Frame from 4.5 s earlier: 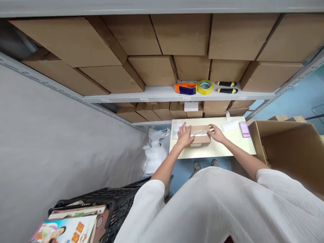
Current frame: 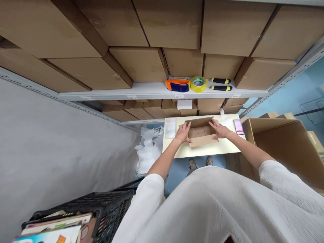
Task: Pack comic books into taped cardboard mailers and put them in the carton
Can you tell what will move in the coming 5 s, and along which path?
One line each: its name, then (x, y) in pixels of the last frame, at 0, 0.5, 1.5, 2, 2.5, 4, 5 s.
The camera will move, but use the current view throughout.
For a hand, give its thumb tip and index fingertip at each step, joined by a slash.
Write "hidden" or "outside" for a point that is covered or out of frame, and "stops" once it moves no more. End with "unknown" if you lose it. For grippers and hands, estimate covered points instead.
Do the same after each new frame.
comic book in white wrap: (170, 128) (170, 128) (167, 130) (165, 131) (165, 128) (202, 134) (202, 134)
left hand: (133, 141)/(131, 120) (132, 142)/(133, 122) (111, 129)/(106, 128) (113, 127)/(108, 127) (112, 125)/(109, 124) (129, 121)/(130, 116) (122, 133)/(127, 129)
right hand: (154, 137)/(149, 120) (153, 138)/(147, 119) (154, 138)/(149, 120) (155, 138)/(149, 120) (154, 138)/(148, 120) (152, 137)/(148, 118) (159, 119)/(159, 117)

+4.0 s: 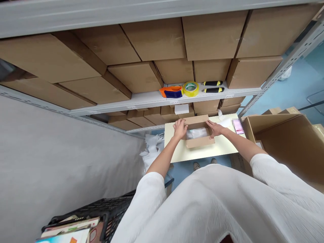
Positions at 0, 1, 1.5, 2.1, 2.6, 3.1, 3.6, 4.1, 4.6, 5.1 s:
small cardboard mailer box: (198, 132) (200, 129) (197, 126) (197, 129) (196, 130) (194, 129) (189, 121) (191, 125) (193, 128) (193, 129)
orange and blue tape dispenser: (172, 92) (172, 92) (172, 92) (172, 92) (172, 92) (172, 92) (173, 79) (174, 92) (197, 121) (198, 120)
left hand: (127, 124)/(127, 119) (122, 137)/(126, 132) (128, 141)/(128, 133) (129, 133)/(126, 124) (128, 134)/(128, 129) stops
right hand: (151, 138)/(146, 120) (157, 120)/(156, 118) (148, 123)/(150, 117) (148, 125)/(150, 123) (150, 128)/(149, 125) (137, 102)/(134, 98) (120, 96)/(116, 89) (119, 103)/(116, 97) (143, 127)/(139, 125) (142, 131)/(140, 125)

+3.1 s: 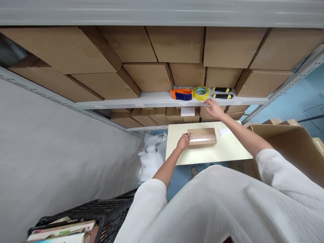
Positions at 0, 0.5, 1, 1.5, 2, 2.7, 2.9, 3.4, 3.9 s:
small cardboard mailer box: (202, 137) (197, 129) (198, 133) (200, 136) stops
orange and blue tape dispenser: (182, 95) (178, 87) (179, 100) (200, 130) stops
left hand: (130, 136)/(131, 132) (131, 136)/(132, 132) (131, 136)/(132, 132) (131, 136)/(132, 132) (131, 136)/(132, 131) (138, 129)/(137, 129) (138, 129)/(136, 128) (136, 131)/(131, 127) (123, 131)/(118, 128)
right hand: (146, 107)/(143, 102) (129, 98)/(126, 91) (130, 105)/(126, 99) (149, 131)/(145, 129) (148, 135)/(146, 129) (149, 137)/(149, 131) stops

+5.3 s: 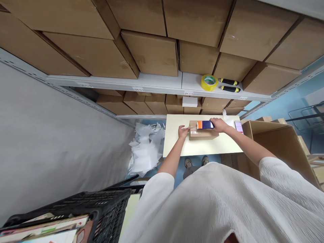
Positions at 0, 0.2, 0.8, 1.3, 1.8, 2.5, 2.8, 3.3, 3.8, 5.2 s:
small cardboard mailer box: (204, 132) (204, 132) (204, 132) (205, 135) (203, 134) (204, 132) (205, 132) (206, 132) (207, 133) (203, 139)
orange and blue tape dispenser: (206, 125) (206, 125) (205, 125) (204, 129) (202, 129) (204, 130) (208, 129) (215, 131) (214, 132) (216, 137)
left hand: (130, 127)/(126, 125) (130, 127)/(125, 124) (131, 128)/(129, 123) (137, 137)/(135, 120) stops
right hand: (150, 127)/(151, 122) (150, 127)/(151, 122) (149, 127)/(151, 122) (149, 128)/(147, 120) (151, 127)/(146, 121) (155, 128)/(150, 121) (159, 127)/(155, 121) (168, 127)/(165, 121) stops

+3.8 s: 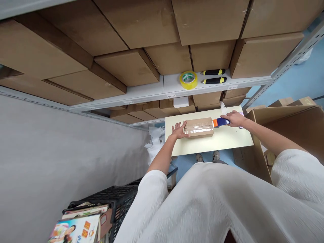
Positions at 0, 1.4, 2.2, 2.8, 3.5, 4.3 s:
small cardboard mailer box: (198, 128) (202, 132) (201, 133) (199, 134) (197, 135) (183, 121)
orange and blue tape dispenser: (221, 122) (228, 127) (225, 128) (219, 131) (226, 114) (156, 71)
left hand: (131, 136)/(127, 120) (150, 135)/(149, 116) (150, 135)/(150, 117) (147, 137)/(150, 119) (135, 131)/(133, 122) (124, 132)/(123, 126)
right hand: (165, 123)/(162, 116) (166, 123)/(163, 116) (164, 124)/(160, 118) (157, 126)/(157, 123) (160, 106)/(159, 106) (111, 88)/(105, 80)

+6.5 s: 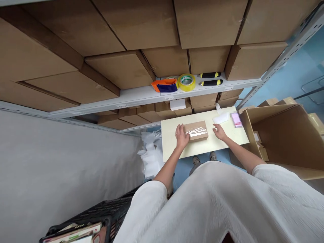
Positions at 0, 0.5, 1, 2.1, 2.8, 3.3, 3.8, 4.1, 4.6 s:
white shipping label: (221, 118) (221, 118) (215, 103) (239, 107) (240, 109) (236, 108) stops
left hand: (129, 132)/(124, 122) (156, 132)/(158, 125) (159, 134)/(162, 128) (162, 121)/(159, 120) (164, 120)/(161, 120) (162, 117)/(161, 116) (161, 118)/(160, 116) (160, 118)/(161, 116) (158, 118)/(158, 115)
right hand: (154, 127)/(153, 122) (167, 120)/(165, 116) (165, 116)/(162, 111) (174, 115)/(170, 114) (168, 114)/(169, 116) (164, 118)/(162, 118) stops

